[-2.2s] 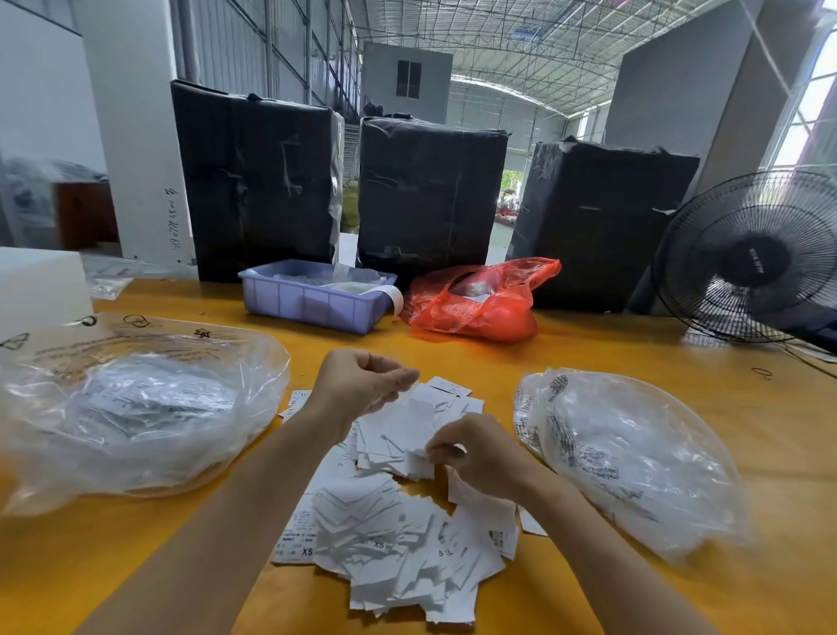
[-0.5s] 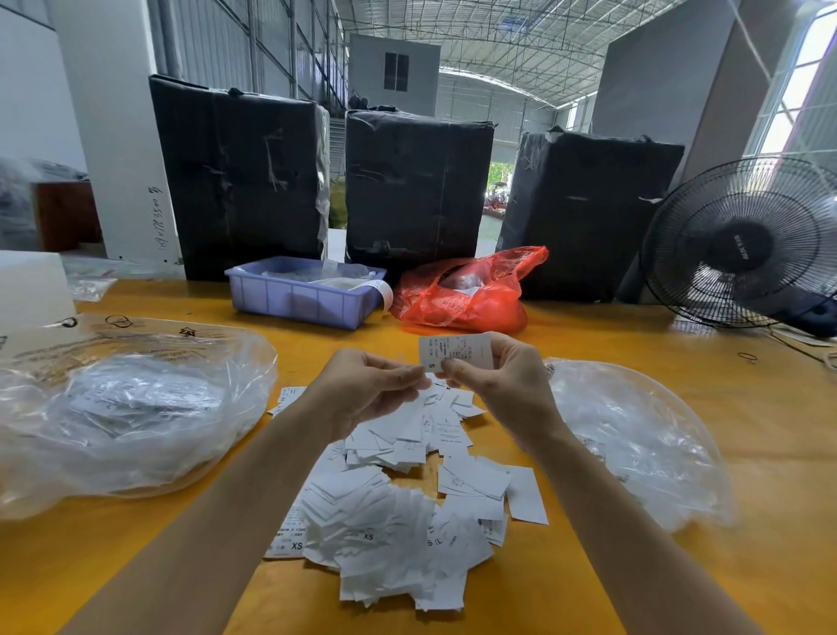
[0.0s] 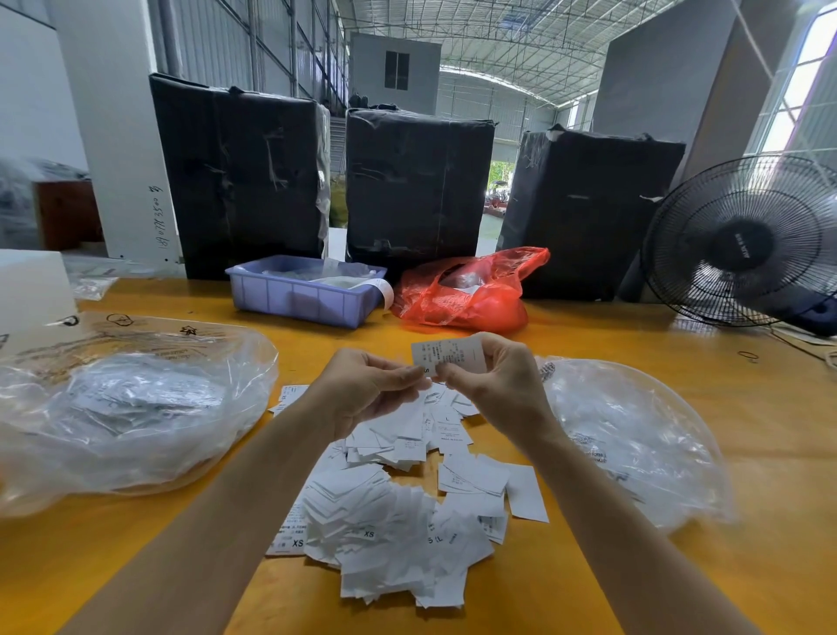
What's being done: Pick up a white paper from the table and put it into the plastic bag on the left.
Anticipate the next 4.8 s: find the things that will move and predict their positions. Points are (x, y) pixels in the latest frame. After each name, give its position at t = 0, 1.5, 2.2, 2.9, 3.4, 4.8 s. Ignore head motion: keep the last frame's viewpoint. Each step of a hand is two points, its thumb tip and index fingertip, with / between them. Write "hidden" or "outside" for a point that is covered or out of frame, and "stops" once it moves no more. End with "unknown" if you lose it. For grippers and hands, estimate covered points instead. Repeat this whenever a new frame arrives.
white paper tag: (449, 356) (442, 379) (408, 396) (424, 381) (173, 381) hidden
left hand: (424, 376)/(426, 381) (436, 358)/(434, 386) (418, 339)/(421, 375) (416, 389)/(411, 396) (125, 367)/(122, 358) (429, 358)/(423, 372)
right hand: (433, 364)/(442, 358) (452, 363)/(454, 360) (420, 380)/(421, 349) (477, 352)/(472, 353) (572, 417)/(590, 412) (435, 386)/(434, 379)

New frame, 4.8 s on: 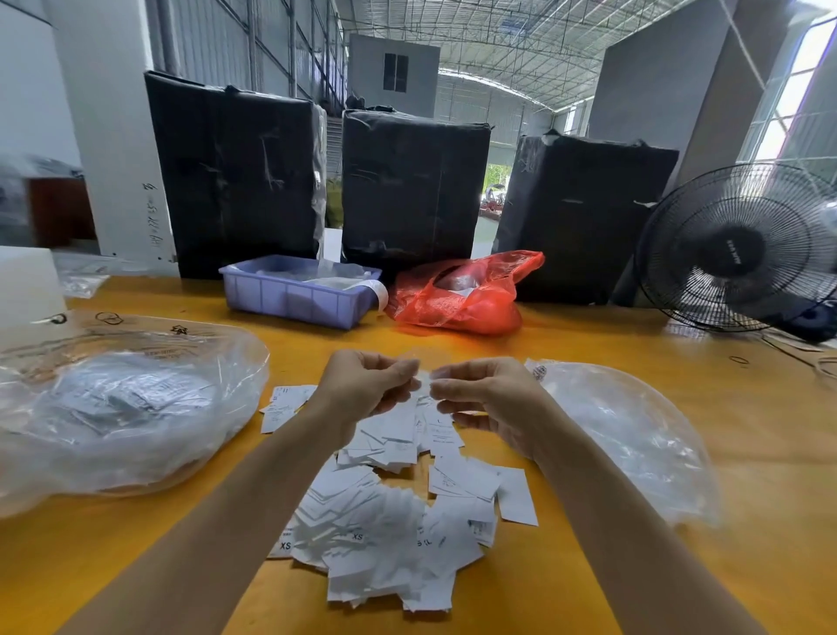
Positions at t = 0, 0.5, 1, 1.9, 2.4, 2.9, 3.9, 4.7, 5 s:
white paper tag: hidden hidden hidden (435, 384) (456, 363) (449, 371) (447, 420) (408, 413) (402, 399)
left hand: (421, 360)/(415, 374) (407, 346)/(402, 355) (386, 349)/(382, 359) (408, 373)/(404, 363) (420, 372)/(411, 375) (431, 385)/(424, 386) (443, 399)/(435, 405) (436, 380)/(431, 388) (426, 366)/(416, 371)
right hand: (427, 388)/(426, 381) (418, 395)/(418, 399) (411, 426)/(408, 433) (426, 402)/(438, 375) (441, 357)/(440, 360) (442, 359)/(443, 368) (428, 413)/(428, 354) (434, 379)/(424, 370) (411, 393)/(415, 361)

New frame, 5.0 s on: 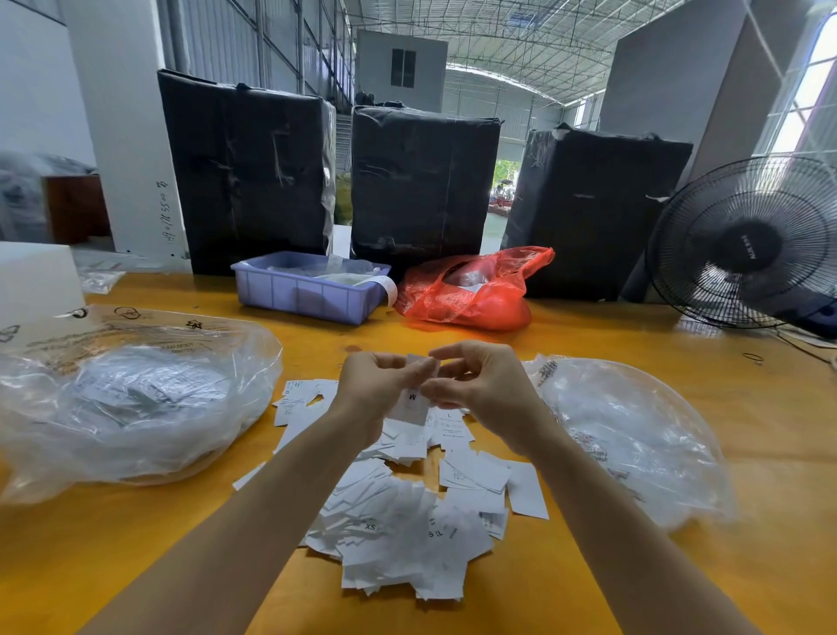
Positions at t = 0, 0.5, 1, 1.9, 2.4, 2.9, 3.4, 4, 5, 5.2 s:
white paper tag: (413, 393) (437, 381) (436, 389) (165, 379) hidden hidden hidden hidden hidden hidden
left hand: (437, 360)/(426, 365) (436, 362)/(432, 371) (441, 359)/(433, 373) (158, 360)/(135, 357) (353, 343)/(323, 300) (434, 388)/(418, 358) (450, 338)/(448, 372) (446, 403)/(435, 388) (415, 380)/(401, 365) (404, 380)/(396, 362)
right hand: (422, 387)/(426, 355) (447, 359)/(446, 341) (447, 356)/(452, 370) (519, 351)/(516, 354) (582, 435)/(597, 425) (598, 374)/(609, 385) (471, 377)/(464, 358) (442, 395)/(444, 376) (419, 435)/(410, 427) (403, 415)/(410, 390)

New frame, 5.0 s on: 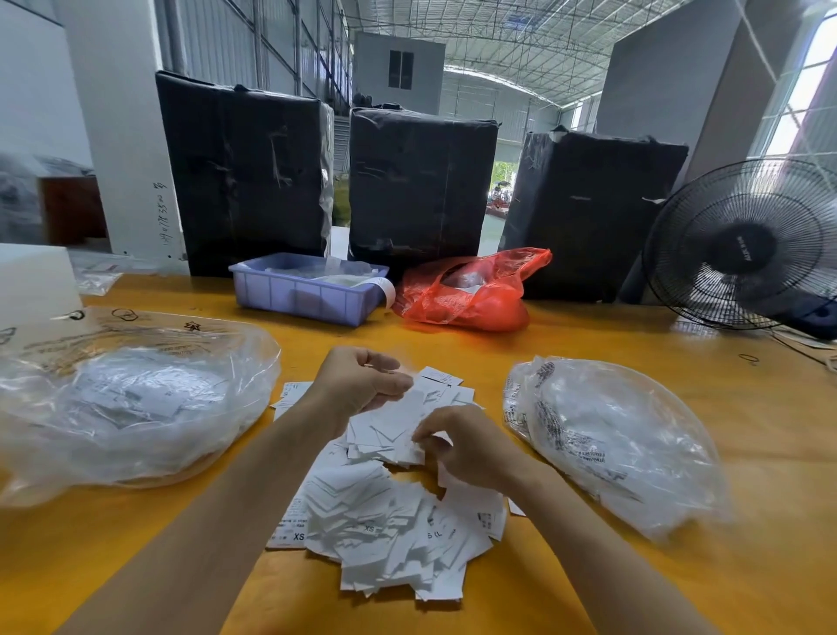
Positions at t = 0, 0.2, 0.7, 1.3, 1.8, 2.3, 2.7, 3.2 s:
left hand: (414, 381)/(400, 367) (403, 382)/(395, 364) (405, 383)/(393, 369) (424, 387)/(412, 372) (430, 385)/(418, 371) (440, 395)/(425, 367) (435, 392)/(423, 368) (442, 396)/(428, 373)
right hand: (418, 437)/(409, 428) (402, 417)/(409, 391) (408, 407)/(408, 424) (457, 355)/(455, 355) (446, 362)/(460, 343) (442, 361)/(438, 361) (448, 371)/(449, 365) (437, 385)/(443, 378)

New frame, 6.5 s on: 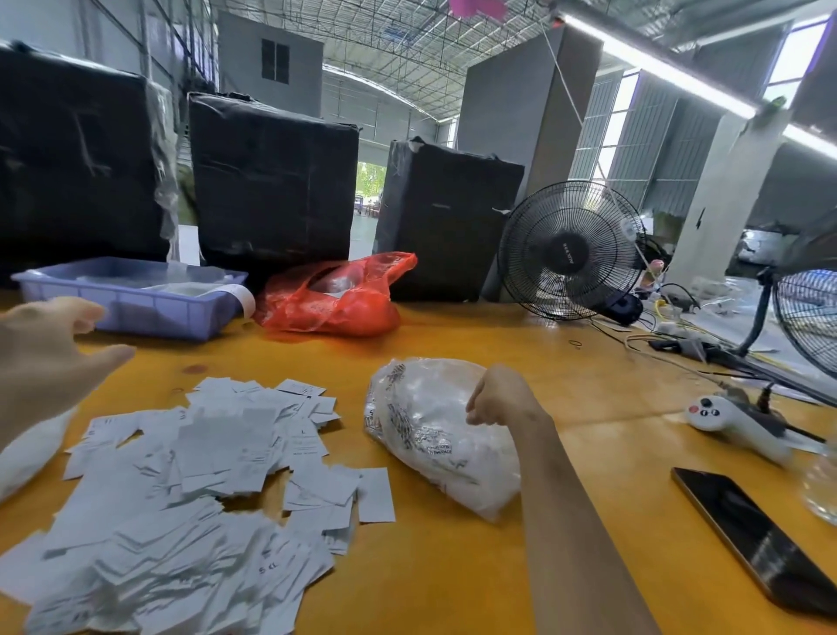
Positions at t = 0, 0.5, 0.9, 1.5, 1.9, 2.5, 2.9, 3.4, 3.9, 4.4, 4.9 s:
white paper tag: hidden hidden hidden hidden hidden hidden (254, 478) (286, 429) (282, 350) (271, 355) (273, 352)

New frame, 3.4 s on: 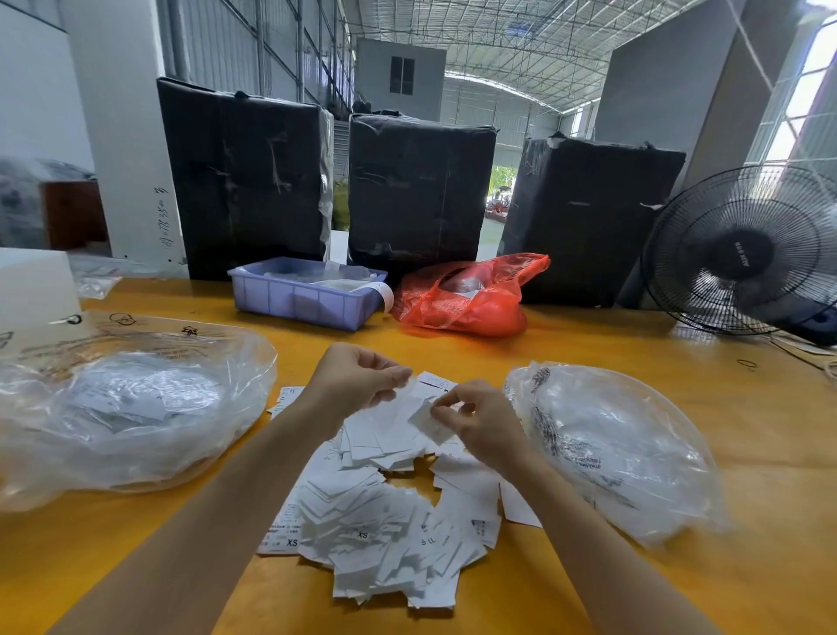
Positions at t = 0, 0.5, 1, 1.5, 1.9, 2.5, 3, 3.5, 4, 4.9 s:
white paper tag: (434, 418) (443, 344) (434, 347) (436, 345) (442, 338) (439, 339) (435, 343) (427, 353) (461, 348) (446, 363)
left hand: (413, 370)/(405, 376) (428, 382)/(422, 385) (433, 379)/(426, 384) (423, 367)/(420, 376) (423, 368)/(420, 374) (427, 376)/(423, 379) (426, 376)/(422, 379) (413, 359)/(409, 369) (431, 377)/(425, 385) (428, 381)/(424, 386)
right hand: (434, 405)/(432, 407) (454, 342)/(461, 343) (444, 347)/(453, 349) (445, 345)/(454, 349) (453, 336)/(461, 341) (448, 338)/(458, 343) (444, 342)/(455, 347) (437, 356)/(449, 357) (450, 354)/(458, 349) (435, 364)/(446, 355)

